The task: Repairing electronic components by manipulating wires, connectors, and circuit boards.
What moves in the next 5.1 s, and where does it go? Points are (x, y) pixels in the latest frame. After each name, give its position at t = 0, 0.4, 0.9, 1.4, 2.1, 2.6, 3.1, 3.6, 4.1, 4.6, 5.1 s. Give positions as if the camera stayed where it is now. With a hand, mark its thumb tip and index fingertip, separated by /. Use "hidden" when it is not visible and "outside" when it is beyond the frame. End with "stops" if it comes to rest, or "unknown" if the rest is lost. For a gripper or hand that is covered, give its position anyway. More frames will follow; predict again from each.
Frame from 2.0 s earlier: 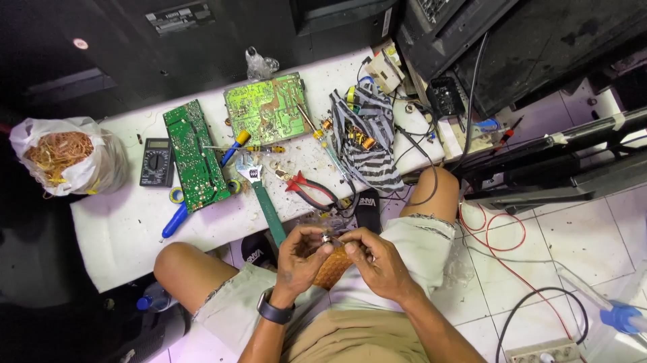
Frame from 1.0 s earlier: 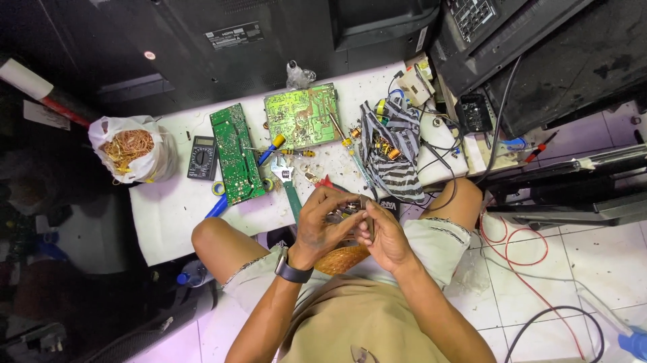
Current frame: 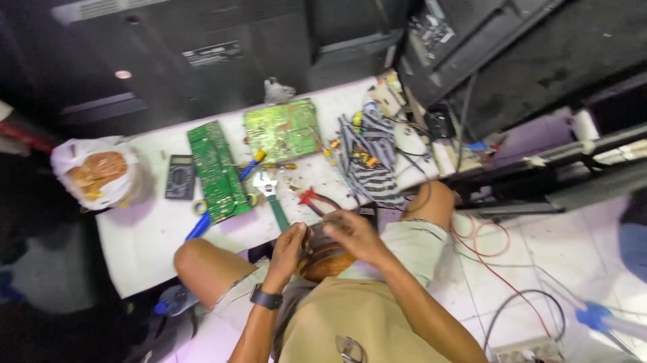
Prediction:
flat metal blade: (351, 218) (349, 221) (379, 169) (389, 148) (371, 166) (384, 159) (398, 152) (379, 146) (391, 139) (387, 141) (383, 144)
left hand: (304, 223)/(313, 240) (337, 211)/(344, 229) (333, 223)/(344, 226) (336, 227)/(343, 229) (335, 232)/(341, 234) (326, 235)/(334, 236) (338, 234)/(346, 234) (334, 237)/(342, 237) (332, 236)/(339, 236) (325, 237)/(333, 237) (324, 236)/(332, 237)
right hand: (325, 228)/(324, 216) (342, 232)/(338, 216) (372, 177)/(374, 163) (375, 151)/(386, 130) (363, 168)/(362, 157) (376, 162)/(370, 147) (388, 157)/(387, 147) (371, 152)/(370, 142) (391, 148)/(386, 134) (380, 144)/(383, 136) (374, 146)/(379, 136)

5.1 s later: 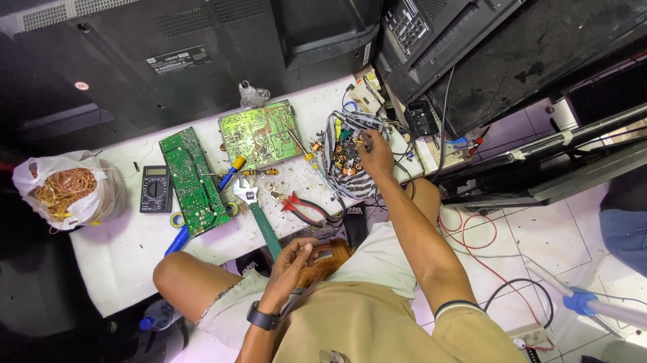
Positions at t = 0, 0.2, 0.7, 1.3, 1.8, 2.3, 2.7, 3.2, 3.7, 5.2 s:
flat metal blade: (367, 142) (368, 144) (371, 150) (375, 158) hidden hidden hidden hidden hidden hidden
small yellow transformer: hidden hidden hidden hidden hidden hidden hidden hidden (360, 143) (343, 137)
left hand: (309, 245)/(318, 244) (313, 242)/(322, 240) (320, 239)/(330, 236) (317, 241)/(327, 240) (316, 244)/(324, 243) (306, 250)/(315, 247) (306, 246)/(315, 244) (312, 249)/(321, 247) (305, 248)/(316, 247) (298, 253)/(307, 251)
right hand: (358, 145)/(362, 134) (344, 162)/(350, 156) (345, 166)/(347, 155) (357, 164)/(360, 153) (352, 165)/(343, 151) (351, 150)/(352, 148) (340, 159)/(342, 150) (339, 152)/(348, 128) (326, 169)/(326, 155) (335, 141)/(341, 132)

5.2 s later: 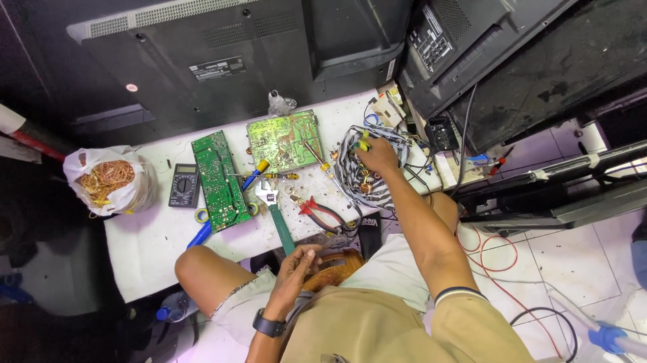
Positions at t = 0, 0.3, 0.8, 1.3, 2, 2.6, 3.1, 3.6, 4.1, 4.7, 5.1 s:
soldering iron with yellow collar: (325, 166) (325, 166) (325, 166) (325, 166) (325, 166) (325, 166) (325, 166) (323, 159) (311, 166) (326, 175) (324, 174)
small yellow transformer: (363, 145) (380, 156) (367, 159) (355, 161) stops
right hand: (354, 148)/(361, 140) (373, 145)/(377, 134) (358, 154)/(376, 145) (350, 146)/(347, 143) (336, 161)/(339, 147) (337, 151)/(342, 142) (335, 175)/(341, 176) (332, 176)/(337, 173) (319, 182)/(327, 180) (333, 188)/(342, 193) (331, 188)/(339, 192)

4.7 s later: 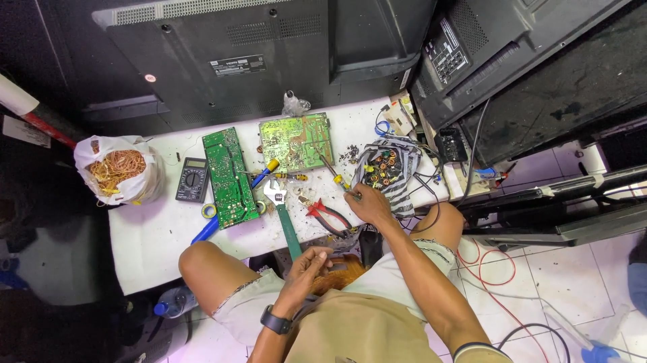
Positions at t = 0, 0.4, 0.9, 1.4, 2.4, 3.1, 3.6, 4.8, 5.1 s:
soldering iron with yellow collar: (338, 179) (336, 178) (335, 179) (333, 180) (333, 181) (321, 171) stops
flat metal blade: hidden hidden hidden hidden hidden hidden (401, 200) (420, 222) (408, 207)
small copper coil component: hidden hidden hidden hidden hidden hidden hidden (400, 207) (379, 213)
left hand: (324, 253)/(333, 254) (320, 254)/(330, 254) (320, 253)/(329, 252) (322, 251)/(332, 251) (320, 254)/(329, 254) (325, 254)/(334, 254) (360, 240)/(365, 243) (399, 212)/(397, 201) (378, 217)/(378, 209)
right hand: (345, 193)/(352, 198) (342, 193)/(349, 197) (338, 194)/(343, 196) (337, 195)/(340, 196) (339, 199)/(344, 202) (335, 182)/(343, 179) (389, 193)/(377, 193) (404, 214)/(405, 197) (396, 204)/(395, 193)

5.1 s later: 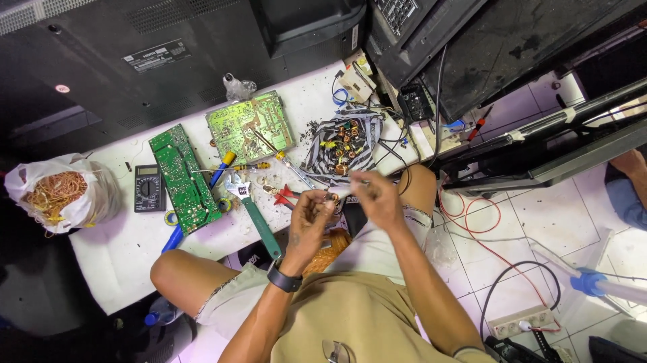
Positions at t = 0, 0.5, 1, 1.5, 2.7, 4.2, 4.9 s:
flat metal blade: (364, 185) hidden hidden hidden hidden hidden (368, 150)
small copper coil component: (332, 199) (309, 227) (308, 234) (305, 236) (326, 201) (325, 202) (307, 211)
small dark copper-wound inductor: hidden hidden (343, 132) (357, 142) (339, 200) (329, 215) (358, 147)
left hand: (331, 203)/(331, 194) (302, 229)/(307, 222) (303, 234)/(314, 223) (301, 231)/(309, 230) (325, 201)/(330, 191) (317, 195)/(322, 195) (301, 204)/(308, 202)
right hand: (351, 185)/(349, 173) (346, 145)/(348, 140) (338, 138)/(341, 134) (350, 144)/(353, 134) (333, 209)/(338, 192) (325, 228)/(330, 208) (358, 150)/(361, 143)

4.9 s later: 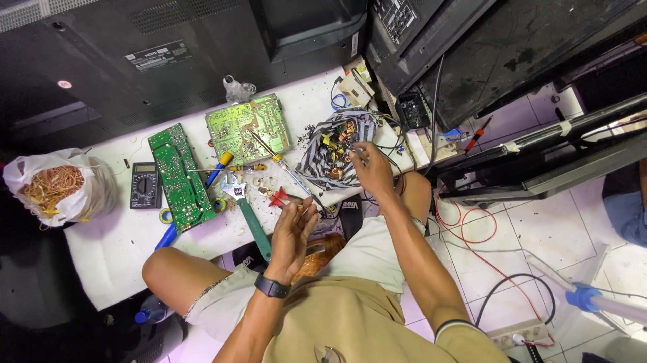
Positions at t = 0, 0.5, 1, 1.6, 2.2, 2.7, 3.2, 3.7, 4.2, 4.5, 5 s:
flat metal blade: (362, 155) (349, 154) (357, 150) (349, 139) (342, 129) (359, 134) (364, 147) (375, 159) (370, 138) (367, 124) hidden
small copper coil component: (298, 213) (285, 219) hidden hidden hidden hidden hidden hidden hidden hidden hidden
left hand: (292, 206)/(300, 204) (273, 221)/(281, 215) (288, 224)/(293, 211) (281, 227)/(286, 219) (280, 229)/(285, 221) (280, 228)/(286, 219) (282, 227)/(288, 219) (287, 228)/(292, 219) stops
right hand: (352, 155)/(355, 147) (340, 152)/(343, 150) (349, 150)/(351, 139) (354, 124)/(350, 111) (337, 138)/(336, 126) (344, 136)/(341, 131) (343, 151)/(344, 141) (355, 160)/(356, 153) (358, 137)/(373, 126) (358, 122)/(359, 123) (324, 144)/(323, 139)

